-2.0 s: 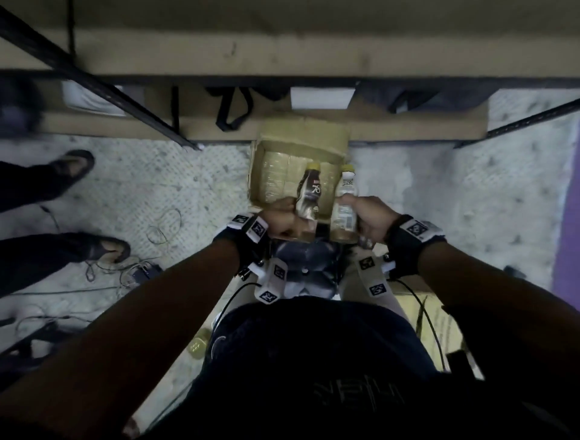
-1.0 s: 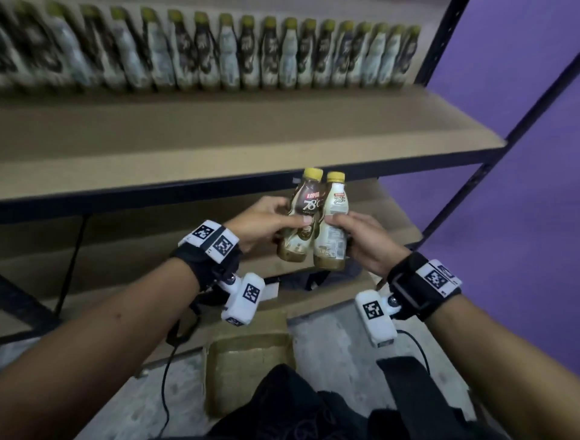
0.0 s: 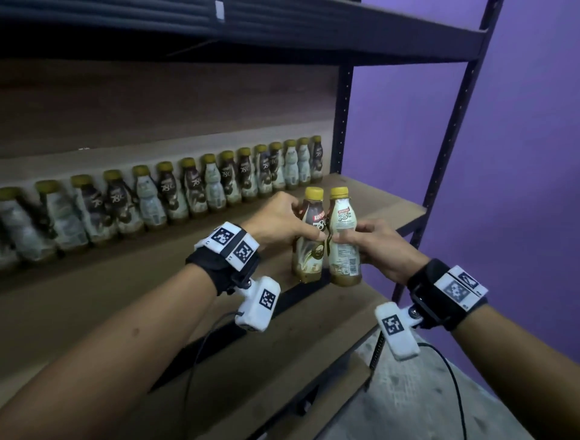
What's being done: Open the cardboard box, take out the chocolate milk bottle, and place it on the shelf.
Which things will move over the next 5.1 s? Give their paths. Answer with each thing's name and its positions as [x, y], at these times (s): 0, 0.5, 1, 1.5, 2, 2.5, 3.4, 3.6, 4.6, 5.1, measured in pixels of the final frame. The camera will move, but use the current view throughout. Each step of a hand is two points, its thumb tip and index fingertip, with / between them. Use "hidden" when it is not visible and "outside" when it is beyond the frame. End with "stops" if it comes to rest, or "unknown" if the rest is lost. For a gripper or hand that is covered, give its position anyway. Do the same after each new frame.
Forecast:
chocolate milk bottle with brown label: [311, 236] [343, 186] [341, 158] [330, 157] [330, 155] [328, 156] [328, 156] [328, 156] hidden hidden
chocolate milk bottle with white label: [343, 238] [369, 179] [362, 158] [347, 158] [344, 149] [341, 152] [338, 153] [338, 153] hidden hidden
left hand: [324, 236]/[317, 223] [356, 179]/[350, 170] [347, 156]/[342, 146] [336, 153]/[329, 141] [331, 144]/[325, 137] [328, 147]/[325, 136] [272, 212]/[265, 197] [235, 247]/[229, 227] outside outside
right hand: [334, 236]/[331, 232] [361, 186]/[360, 180] [354, 164]/[354, 162] [340, 165]/[341, 161] [335, 156]/[337, 153] [338, 160]/[348, 155] [301, 204]/[298, 194] [280, 226]/[273, 214] outside outside

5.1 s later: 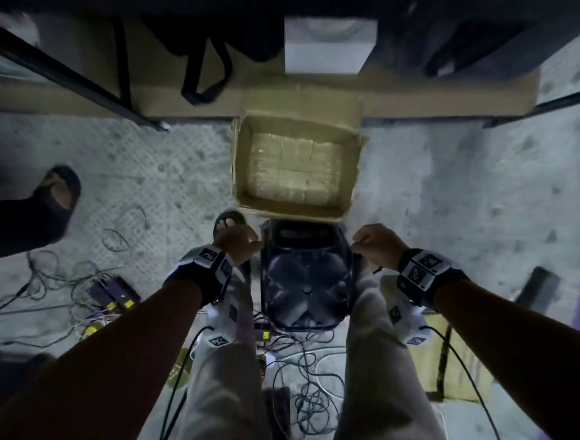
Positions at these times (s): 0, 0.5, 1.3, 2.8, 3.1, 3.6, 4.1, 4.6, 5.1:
empty cardboard box with blue print: [295, 163] [296, 167] [302, 165] [301, 165] [300, 164] [301, 181] [326, 182] [455, 216] [479, 181]
left hand: [260, 241]/[255, 243] [237, 196]/[241, 205] [241, 202]/[250, 207] [243, 122]/[235, 129] [221, 104]/[239, 115] [247, 187]/[247, 184] [275, 213]/[273, 212] [423, 181]/[417, 177] [448, 144]/[446, 132]
right hand: [352, 247]/[357, 251] [335, 214]/[343, 221] [353, 217]/[348, 214] [360, 123]/[358, 124] [369, 101]/[355, 114] [351, 192]/[353, 188] [389, 199]/[389, 191] [480, 275]/[475, 271] [471, 237]/[466, 234]

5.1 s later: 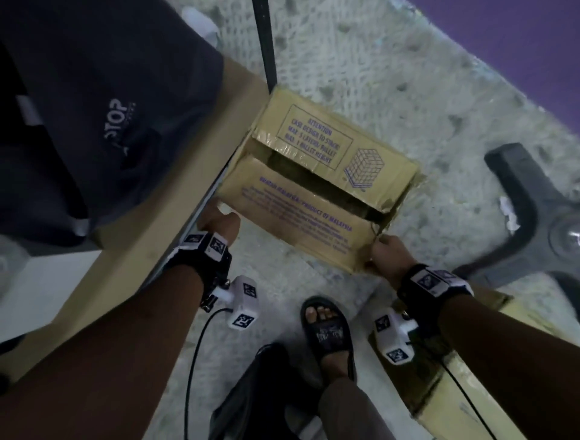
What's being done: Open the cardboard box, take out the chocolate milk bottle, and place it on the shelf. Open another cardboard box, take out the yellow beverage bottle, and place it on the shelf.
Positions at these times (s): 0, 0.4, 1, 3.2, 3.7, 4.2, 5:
cardboard box of yellow bottles: [471, 381] [471, 381] [471, 381] [481, 366] [500, 382] [488, 373] [413, 402]
left hand: [230, 215]/[222, 200] [227, 338]/[233, 326] outside [477, 435]/[466, 427] [469, 381]/[462, 360] [429, 345]/[421, 347] [300, 389]/[302, 417]
right hand: [363, 255]/[361, 250] [341, 327]/[344, 318] outside outside outside outside outside

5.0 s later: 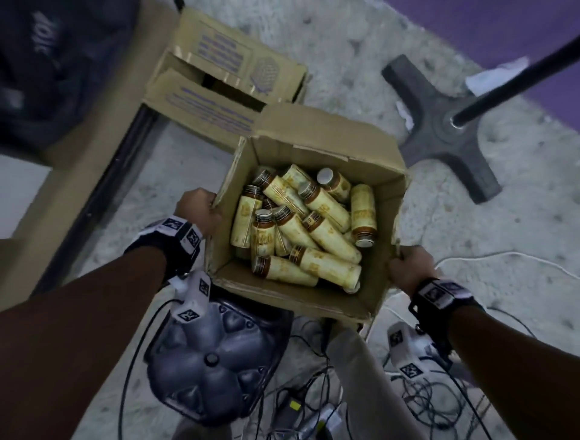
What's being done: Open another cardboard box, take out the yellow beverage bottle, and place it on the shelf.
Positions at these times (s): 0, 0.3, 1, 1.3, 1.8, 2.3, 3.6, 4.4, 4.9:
cardboard box of yellow bottles: [306, 222] [203, 221] [9, 326] [0, 355] [46, 298] [78, 277] [86, 291] stops
yellow beverage bottle: [363, 214] [363, 214] [363, 214] [363, 214] [363, 214] [363, 214] hidden outside outside
left hand: [212, 212]/[207, 218] [119, 224]/[110, 236] [12, 386]/[6, 395] [6, 415]/outside [32, 362]/[41, 364] [52, 345]/[58, 345] [102, 285]/[73, 296] outside outside
right hand: [391, 261]/[391, 269] [316, 234]/[316, 243] [86, 246]/[110, 245] [84, 270]/[97, 271] [111, 231]/[121, 233] [105, 207]/[108, 210] [105, 234]/[104, 230] outside outside

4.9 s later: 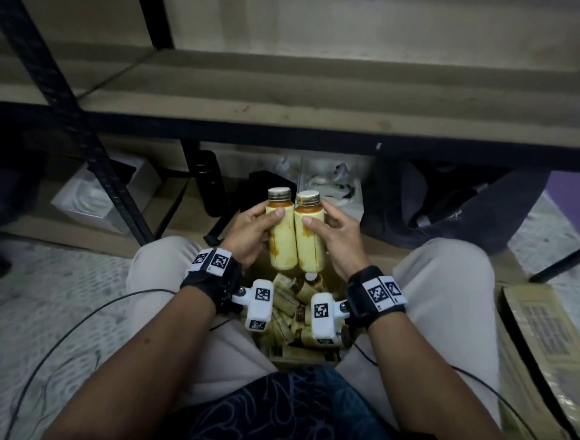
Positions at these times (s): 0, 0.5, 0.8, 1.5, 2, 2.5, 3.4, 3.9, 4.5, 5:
yellow beverage bottle: [282, 230] [246, 172] [219, 109] [184, 59] [176, 40] [174, 37] [166, 22] stops
yellow beverage bottle: [310, 232] [284, 174] [256, 116] [219, 48] [198, 37] [195, 38] [190, 25] stops
left hand: [282, 209]/[285, 204] [254, 140]/[255, 128] [219, 56]/[216, 43] [181, 14]/[170, 12] [174, 5]/[163, 2] [165, 18]/[155, 4] [162, 9]/[158, 0] [228, 161]/[225, 159] [265, 277]/[261, 276] [268, 316]/[263, 301]
right hand: [304, 219]/[312, 196] [273, 153]/[279, 127] [234, 80]/[242, 53] [187, 8]/outside [173, 5]/[184, 8] [180, 20]/outside [214, 18]/[210, 6] [267, 147]/[270, 148] [322, 263]/[322, 269] [324, 316]/[328, 313]

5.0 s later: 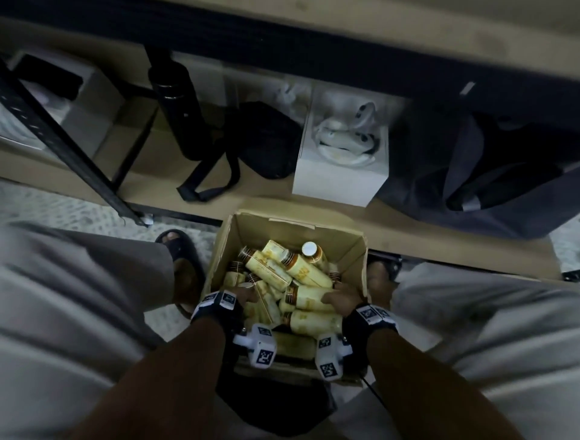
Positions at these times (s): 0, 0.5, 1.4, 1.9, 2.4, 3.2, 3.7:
yellow beverage bottle: [249, 304] [250, 305] [263, 243] [177, 115] hidden outside outside
yellow beverage bottle: [313, 298] [305, 298] [293, 236] [245, 119] outside outside outside
left hand: [253, 301]/[249, 277] [260, 300]/[246, 293] [268, 212]/[265, 213] [208, 35]/[215, 50] outside outside outside
right hand: [320, 300]/[325, 293] [303, 297]/[324, 289] [288, 252]/[292, 235] [220, 111]/[242, 65] outside outside outside

